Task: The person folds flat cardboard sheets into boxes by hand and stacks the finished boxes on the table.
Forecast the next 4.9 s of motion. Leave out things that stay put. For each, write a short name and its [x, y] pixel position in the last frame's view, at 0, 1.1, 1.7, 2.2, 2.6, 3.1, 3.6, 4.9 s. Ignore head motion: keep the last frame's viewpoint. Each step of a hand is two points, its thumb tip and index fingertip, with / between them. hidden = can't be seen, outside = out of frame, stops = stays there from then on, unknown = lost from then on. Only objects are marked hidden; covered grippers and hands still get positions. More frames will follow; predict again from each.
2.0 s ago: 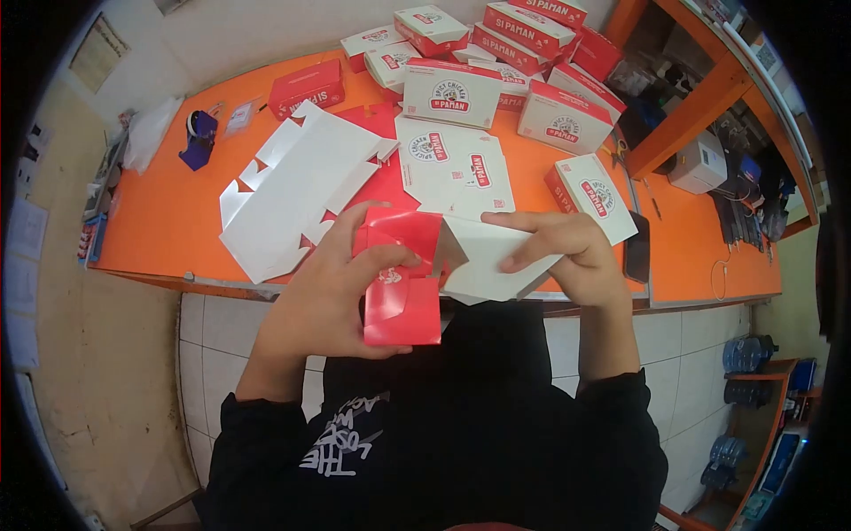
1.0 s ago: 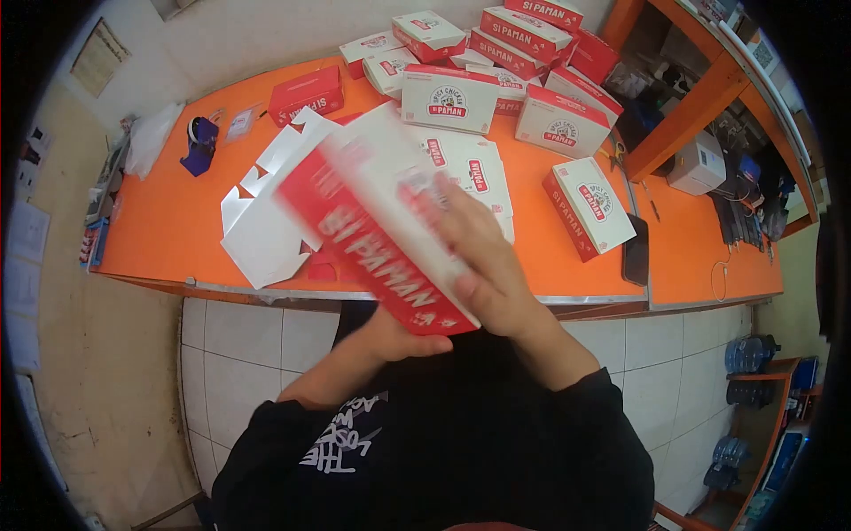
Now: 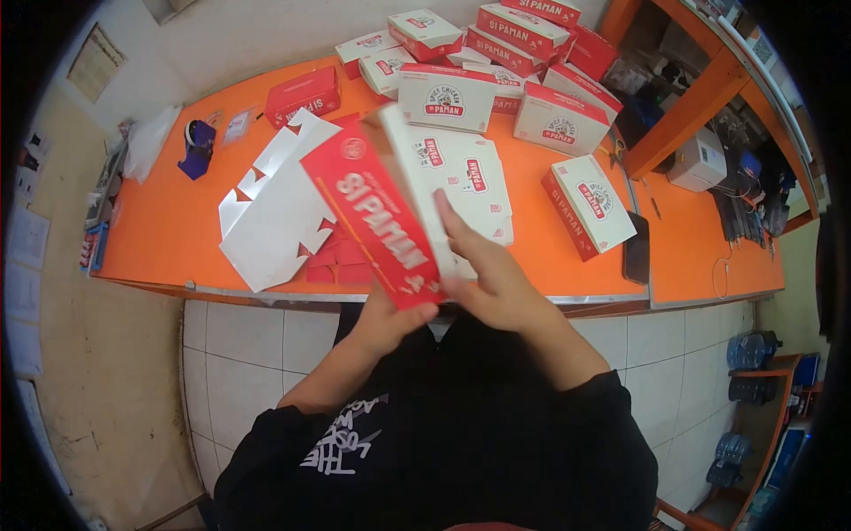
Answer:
red and white cardboard box: [383, 212] [611, 161] [615, 196] stops
red and white cardboard box: [283, 199] [283, 199] [308, 188] [229, 84] hidden hidden [142, 479] [249, 288]
left hand: [422, 304]/[423, 254] [407, 203]/[387, 154] [344, 172]/[336, 197] [211, 199]/[226, 145] [317, 203]/[307, 164] [393, 236]/[368, 190] [411, 254]/[404, 226] [433, 258]/[432, 213]
right hand: [443, 274]/[436, 203] [595, 178]/[637, 132] [456, 227]/[447, 183] [323, 296]/[305, 274] [406, 256]/[414, 220] [401, 243]/[400, 217] [408, 267]/[409, 248] [471, 223]/[447, 191]

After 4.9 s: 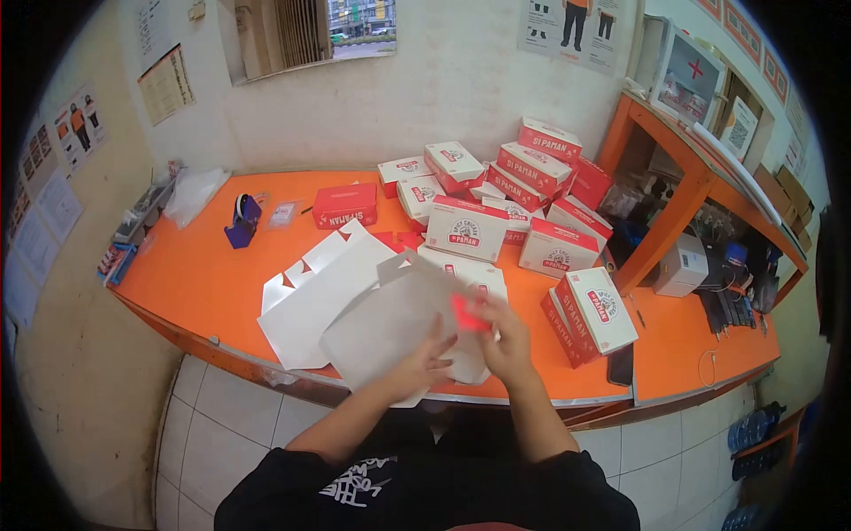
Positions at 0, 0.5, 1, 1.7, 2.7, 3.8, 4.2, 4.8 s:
red and white cardboard box: [399, 325] [380, 360] [391, 332] [416, 335] [361, 311] [430, 340] [442, 361] [459, 332]
left hand: [449, 358]/[450, 324] [440, 353]/[436, 333] [438, 345]/[436, 333] [439, 344]/[438, 326] [444, 339]/[437, 325] [475, 373]/[473, 366] [438, 363]/[439, 337] [433, 342]/[454, 325]
right hand: [481, 332]/[467, 306] [442, 370]/[456, 360] [465, 372]/[474, 358] [466, 361]/[475, 342] [432, 342]/[446, 318] [459, 338]/[454, 311] [479, 345]/[481, 342] [487, 349]/[477, 330]

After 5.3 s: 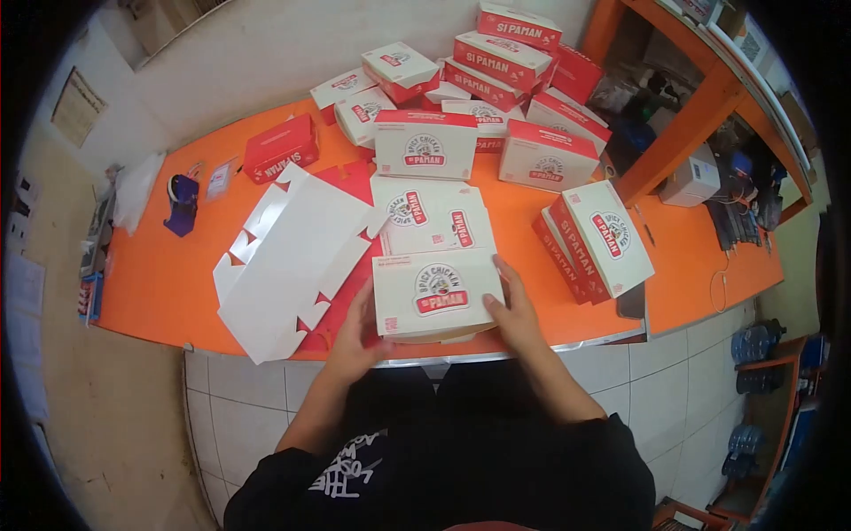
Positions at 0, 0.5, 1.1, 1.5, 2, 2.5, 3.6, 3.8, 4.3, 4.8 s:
red and white cardboard box: [436, 295] [421, 320] [398, 350] [376, 324] [376, 290] [357, 308] [628, 204] stops
red and white cardboard box sheet: [295, 259] [295, 259] [295, 259] [295, 259] [295, 259] [295, 259] [296, 259] [193, 251] [324, 372] [294, 334]
left hand: [399, 349]/[375, 276] [436, 369]/[407, 302] [409, 418]/[379, 307] [395, 435]/[388, 320] [331, 365]/[396, 315] [408, 403]/[401, 330] [298, 235]/[298, 236] [185, 296]/[201, 253] [343, 337]/[318, 299] [405, 333]/[404, 314]
right hand: [486, 295]/[494, 257] [466, 358]/[432, 322] [437, 420]/[403, 358] [421, 404]/[412, 296] [429, 342]/[435, 306] [420, 372]/[408, 300] [521, 280]/[521, 232] [396, 383]/[369, 371] [399, 364]/[394, 356] [394, 354]/[402, 307]

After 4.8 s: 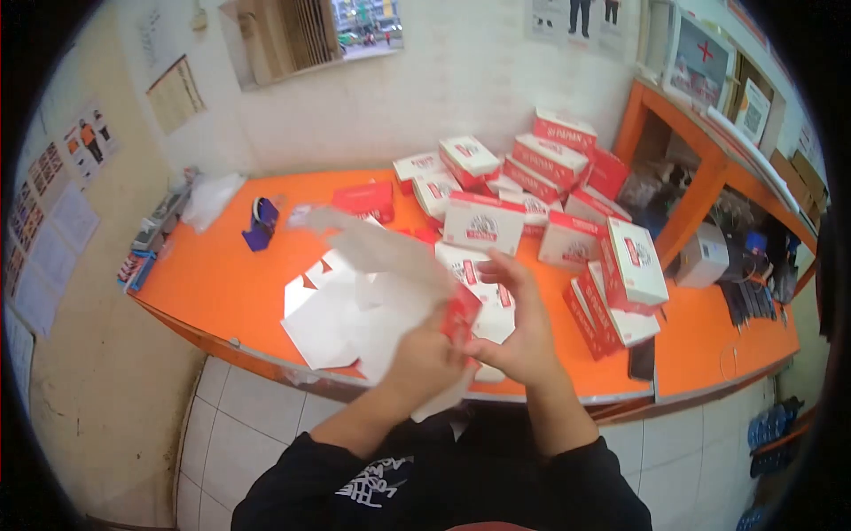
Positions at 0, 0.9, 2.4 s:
red and white cardboard box sheet: [399, 299] [400, 281] [392, 365]
left hand: [463, 333]/[463, 321] [459, 352]/[461, 319] [465, 352]/[463, 332]
right hand: [466, 317]/[477, 287] [503, 314]/[504, 283] [456, 357]/[461, 340]

